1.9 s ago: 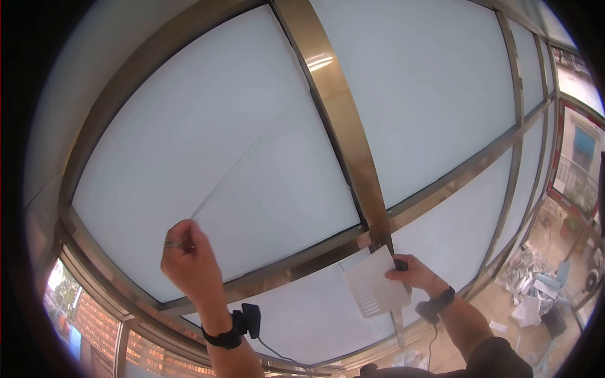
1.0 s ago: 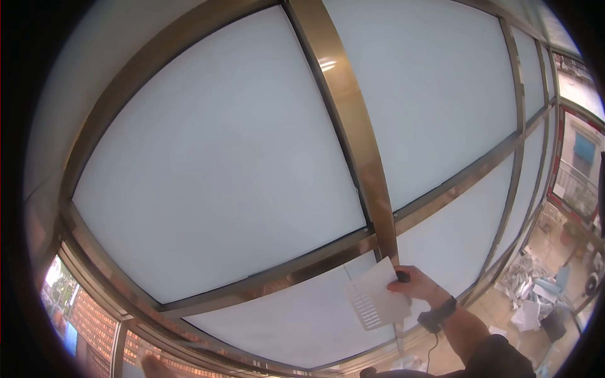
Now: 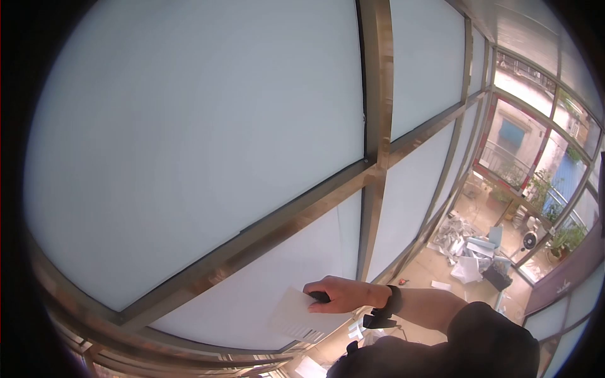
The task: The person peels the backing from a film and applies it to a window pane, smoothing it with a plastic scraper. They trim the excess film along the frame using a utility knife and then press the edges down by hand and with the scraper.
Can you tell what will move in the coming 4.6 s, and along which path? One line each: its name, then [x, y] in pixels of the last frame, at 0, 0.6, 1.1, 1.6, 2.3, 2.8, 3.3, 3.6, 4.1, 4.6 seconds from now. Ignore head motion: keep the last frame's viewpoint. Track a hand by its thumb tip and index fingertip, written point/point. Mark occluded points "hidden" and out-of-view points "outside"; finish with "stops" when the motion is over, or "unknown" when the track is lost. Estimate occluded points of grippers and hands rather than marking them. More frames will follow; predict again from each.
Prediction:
white slotted plastic scraper: [304, 316] [315, 322] [302, 338] [264, 272] [343, 126] [349, 119] [353, 116] stops
black and orange utility knife: [320, 297] [336, 303] [321, 313] [439, 224] [433, 212] [428, 220] [394, 182] [400, 179] [383, 165] [375, 159]
left hand: [253, 375]/[251, 377] [252, 364]/[252, 356] [302, 346]/[287, 329] [250, 295]/[213, 264] [345, 143]/[333, 128] [356, 143]/[346, 144] stops
right hand: [312, 310]/[307, 300] [325, 313]/[321, 305] [311, 319]/[312, 316] [455, 188]/[449, 199] [453, 218]/[445, 219] [436, 241]/[429, 233] [402, 206]/[398, 199] [397, 194]/[402, 179] [382, 183]/[385, 163] [375, 178]/[381, 158]

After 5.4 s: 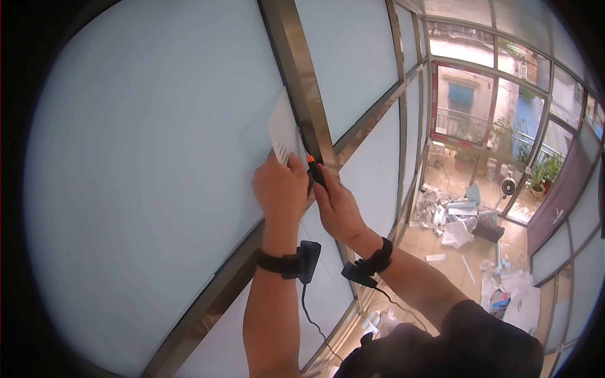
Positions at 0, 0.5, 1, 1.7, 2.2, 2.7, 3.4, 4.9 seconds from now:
white slotted plastic scraper: [283, 129] [283, 129] [282, 130] [279, 134] [378, 225] [395, 245] [384, 248] [383, 250]
black and orange utility knife: [315, 169] [317, 176] [324, 187] [355, 197] [402, 202] [411, 230] [396, 231] [395, 235]
left hand: [290, 155]/[284, 165] [292, 155]/[286, 164] [292, 156]/[285, 164] [291, 157]/[284, 163] [351, 202]/[341, 190] [311, 157]/[307, 136] [306, 150]/[302, 135] [298, 127]/[301, 146]
right hand: [320, 186]/[322, 163] [321, 192]/[324, 169] [330, 202]/[330, 184] [349, 211]/[347, 202] [396, 226]/[389, 213] [409, 243]/[402, 236] [397, 243]/[389, 236] [396, 246]/[387, 243]

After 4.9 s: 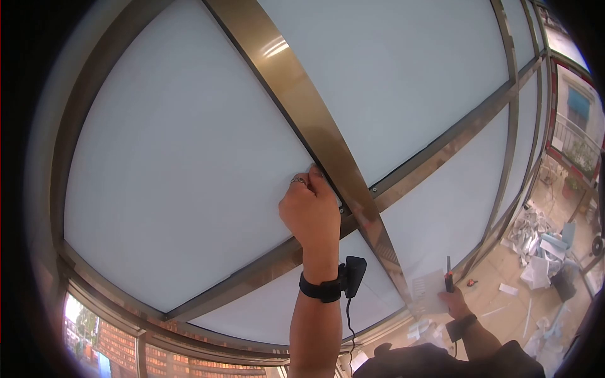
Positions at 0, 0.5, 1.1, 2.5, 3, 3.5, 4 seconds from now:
white slotted plastic scraper: [428, 291] [428, 294] [430, 296] hidden hidden [319, 348] [312, 374]
black and orange utility knife: [449, 280] [448, 282] [450, 285] hidden hidden [325, 337] [342, 348]
left hand: [313, 167]/[318, 188] [318, 173]/[331, 192] [320, 180]/[318, 172] unknown

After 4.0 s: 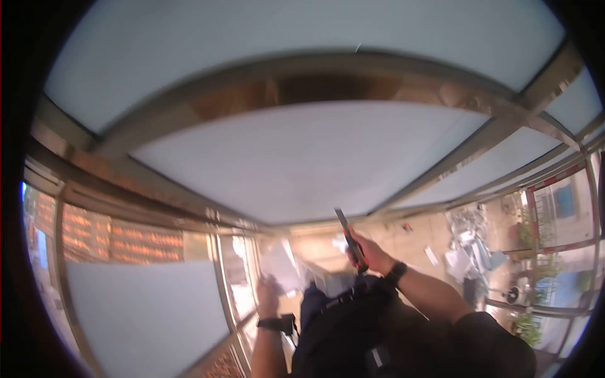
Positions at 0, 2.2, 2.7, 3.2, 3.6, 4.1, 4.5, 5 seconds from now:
white slotted plastic scraper: [281, 266] hidden hidden [107, 232] hidden hidden hidden hidden

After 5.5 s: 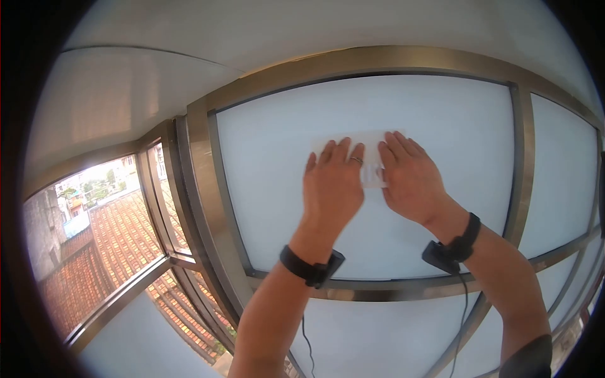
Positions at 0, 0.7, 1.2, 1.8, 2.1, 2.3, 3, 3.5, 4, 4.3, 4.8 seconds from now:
white slotted plastic scraper: [365, 159] [300, 108] [262, 137] [237, 119] [239, 114] [243, 119] [453, 113] [503, 110] [474, 101] [425, 99] [307, 116]
left hand: [347, 169]/[358, 145] [277, 119]/[290, 101] [245, 144]/[257, 125] [221, 132]/[234, 113] [219, 127]/[233, 110] [226, 127]/[238, 112] [415, 115]/[430, 105] [477, 109]/[490, 101] [439, 105]/[455, 95] [384, 108]/[402, 95] [271, 133]/[288, 117]
right hand: [393, 170]/[388, 147] [319, 115]/[321, 110] [281, 145]/[280, 137] [255, 128]/[258, 127] [258, 123]/[259, 122] [259, 125]/[262, 119] [481, 129]/[468, 104] [524, 121]/[516, 107] [503, 113]/[492, 102] [465, 112]/[450, 93] [349, 111]/[343, 109]

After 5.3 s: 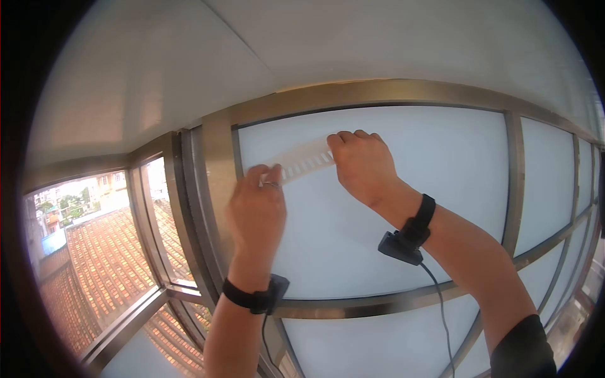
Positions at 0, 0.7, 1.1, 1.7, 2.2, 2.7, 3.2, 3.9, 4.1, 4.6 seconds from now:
white slotted plastic scraper: [302, 159] [264, 143] [292, 136] [409, 131] [493, 141] [494, 226] [256, 176] [253, 188] [262, 217] [292, 283]
left hand: [266, 184]/[273, 168] [226, 155]/[237, 143] [252, 150]/[264, 135] [370, 132]/[382, 123] [473, 132]/[477, 127] [475, 236]/[475, 219] [251, 164]/[235, 119] [244, 169]/[235, 131] [254, 203]/[239, 167] [276, 272]/[254, 247]
right hand: [346, 156]/[340, 152] [305, 145]/[297, 140] [338, 143]/[328, 135] [443, 149]/[434, 137] [512, 161]/[505, 143] [522, 235]/[525, 210] [502, 241]/[513, 220] stops

